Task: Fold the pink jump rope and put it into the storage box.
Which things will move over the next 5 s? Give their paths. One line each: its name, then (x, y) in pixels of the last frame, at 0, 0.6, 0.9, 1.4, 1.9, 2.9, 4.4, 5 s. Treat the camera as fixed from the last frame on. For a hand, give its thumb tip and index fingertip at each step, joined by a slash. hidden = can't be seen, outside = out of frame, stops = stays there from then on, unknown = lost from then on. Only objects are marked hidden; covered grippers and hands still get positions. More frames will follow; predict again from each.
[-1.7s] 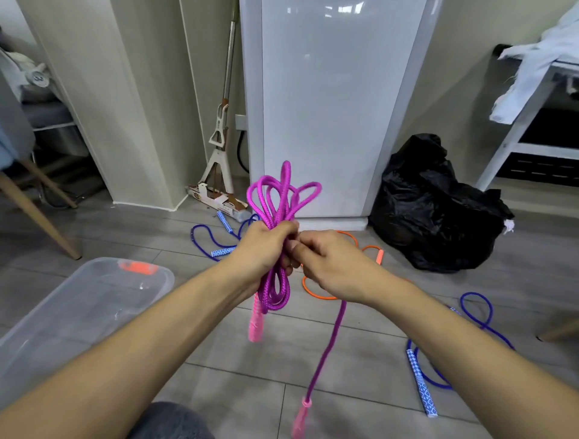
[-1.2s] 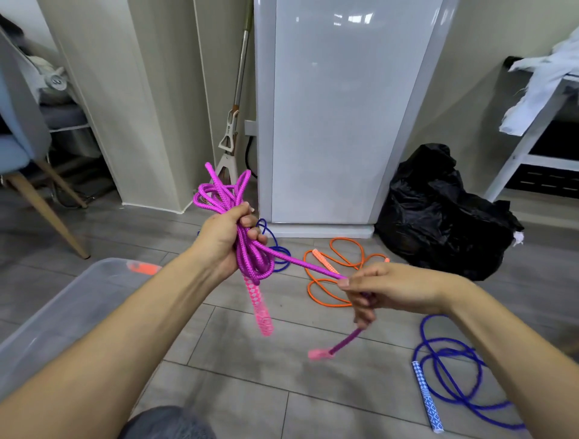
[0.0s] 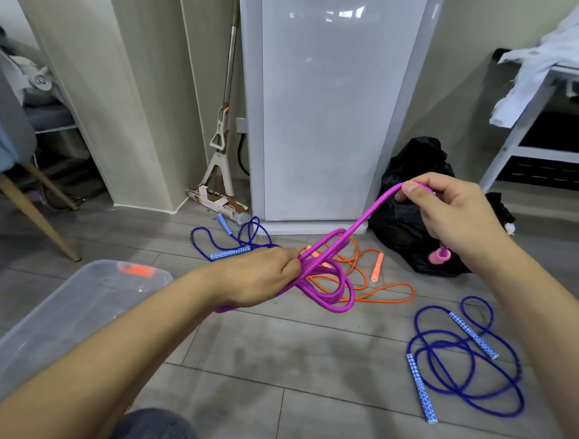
pink jump rope: (303, 274) (340, 293) (272, 225) (263, 239) (301, 289) (287, 292) (318, 338) (260, 236)
left hand: (301, 263)/(289, 278) (328, 255)/(307, 289) (254, 197)/(259, 222) (237, 213)/(241, 222) (299, 245)/(283, 268) (288, 249)/(272, 260) (312, 343)/(324, 328) (261, 225)/(278, 231)
right hand: (410, 185)/(399, 196) (341, 233)/(337, 238) (315, 280)/(292, 285) (277, 280)/(299, 286) (310, 240)/(321, 252) (302, 273)/(320, 282) (308, 277)/(312, 270) (315, 260)/(301, 245)

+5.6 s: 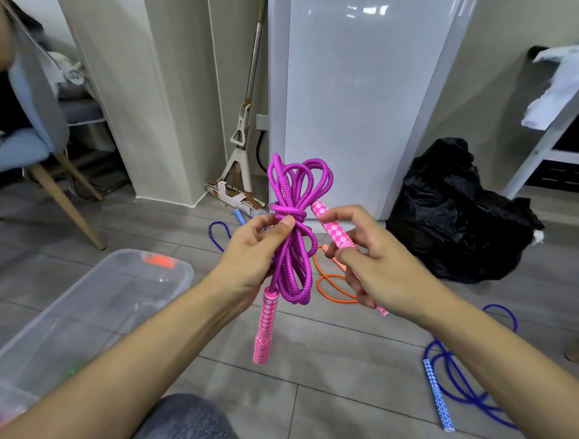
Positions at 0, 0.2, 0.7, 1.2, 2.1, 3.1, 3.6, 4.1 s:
left hand: (292, 220)/(293, 222) (296, 216)/(297, 219) (290, 211)/(294, 217) (284, 211)/(293, 221) (279, 208)/(279, 216) (277, 213)/(283, 228) (276, 203)/(289, 222) (282, 199)/(285, 208)
right hand: (329, 247)/(322, 225) (302, 270)/(307, 246) (307, 248)/(307, 242) (329, 244)/(319, 226) (352, 220)/(343, 215) (334, 213)/(330, 220) (318, 237)/(324, 229) (318, 249)/(322, 238)

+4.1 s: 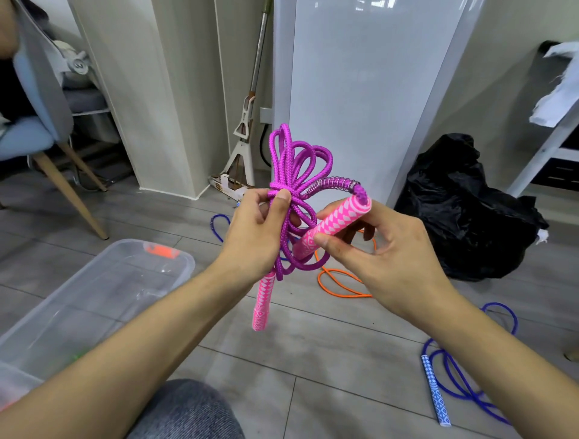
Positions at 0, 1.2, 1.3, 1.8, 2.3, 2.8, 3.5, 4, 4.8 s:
pink jump rope: (295, 210) (290, 214) (289, 214) (287, 206) (294, 218) (308, 220) (269, 209) (241, 214) (311, 223)
left hand: (283, 189)/(286, 198) (277, 192)/(285, 202) (275, 190)/(284, 200) (267, 184)/(280, 195) (281, 196)/(293, 201) (300, 211)/(303, 213) (273, 191)/(274, 198) (246, 196)/(243, 198) (334, 251)/(330, 232)
right hand: (318, 238)/(321, 227) (353, 207)/(349, 214) (350, 210)/(346, 213) (325, 228)/(325, 223) (322, 233)/(317, 239) (333, 227)/(320, 225) (331, 253)/(320, 244) (331, 293)/(345, 300) (338, 241)/(333, 235)

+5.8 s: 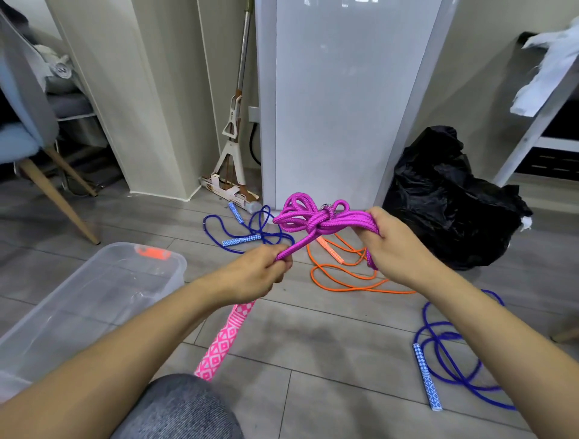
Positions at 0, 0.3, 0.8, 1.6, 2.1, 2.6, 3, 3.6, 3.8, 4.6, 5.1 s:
pink jump rope: (321, 222) (304, 225) (278, 212) (97, 240) (12, 297) (11, 302) (64, 313) (92, 338) (83, 342) (103, 344) (99, 327)
left hand: (279, 264)/(281, 271) (295, 258)/(307, 257) (283, 202)/(293, 202) (129, 213)/(135, 209) (58, 282)/(58, 275) (43, 300)/(39, 299) (94, 321)/(89, 318) (108, 349)/(108, 359) (74, 340)/(76, 343) (86, 370)/(112, 341) (97, 325)/(98, 307)
right hand: (353, 223)/(353, 226) (329, 237)/(330, 245) (282, 275)/(297, 240) (228, 306)/(224, 307) (164, 313)/(165, 309) (118, 303)/(117, 294) (119, 297)/(116, 291) (99, 328)/(111, 317) (96, 350)/(107, 340) (137, 344)/(135, 334) (117, 307)/(110, 288)

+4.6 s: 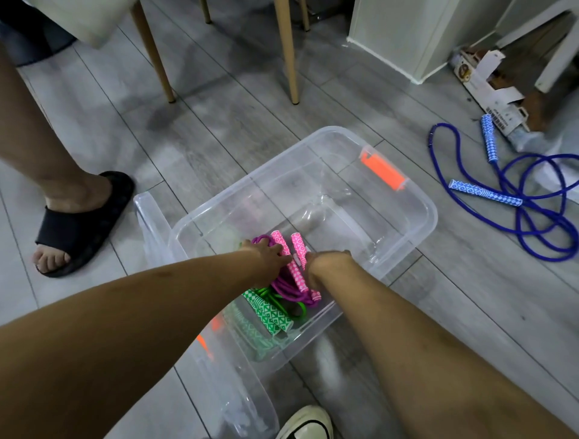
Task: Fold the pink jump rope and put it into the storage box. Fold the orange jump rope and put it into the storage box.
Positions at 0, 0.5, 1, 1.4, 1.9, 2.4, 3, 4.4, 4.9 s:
pink jump rope: (289, 276) (308, 282) stops
orange jump rope: outside outside outside outside outside outside (527, 333) (430, 316) (471, 319)
left hand: (260, 276)/(288, 254) (288, 242)/(293, 215) (345, 238)/(351, 198) (509, 292)/(527, 241) outside outside (543, 395)/(550, 386) (533, 399)/(537, 375) outside
right hand: (315, 283)/(312, 259) (316, 232)/(316, 199) (378, 241)/(393, 194) outside outside outside (533, 419)/(519, 405) outside outside

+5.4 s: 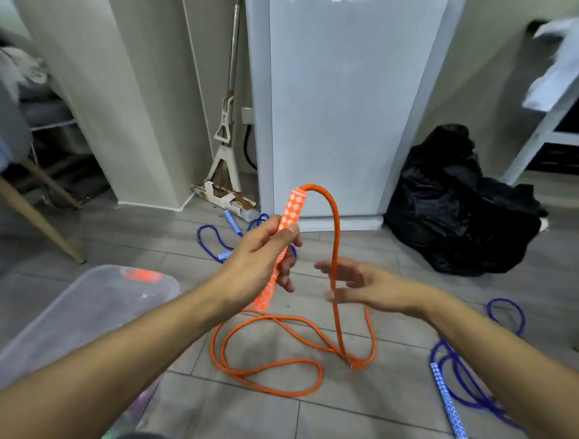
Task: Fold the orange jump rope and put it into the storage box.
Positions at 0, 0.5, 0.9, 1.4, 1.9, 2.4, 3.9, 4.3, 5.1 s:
orange jump rope: (308, 312) (307, 300) (303, 327) (291, 325) (284, 336) (284, 313) (279, 287) (274, 289) (258, 274)
left hand: (295, 225)/(298, 246) (257, 300)/(263, 297) (237, 201)/(246, 227) (256, 232)/(270, 235) (282, 239)/(289, 262) (195, 222)/(203, 214) (213, 217)/(221, 222) (273, 230)/(281, 249) (202, 217)/(202, 213)
right hand: (329, 299)/(321, 280) (361, 137)/(346, 169) (353, 203)/(354, 232) (310, 238)/(309, 262) (278, 265)/(293, 275) (348, 304)/(362, 329) (389, 230)/(391, 258) (281, 243)/(281, 268) (382, 274)/(395, 298)

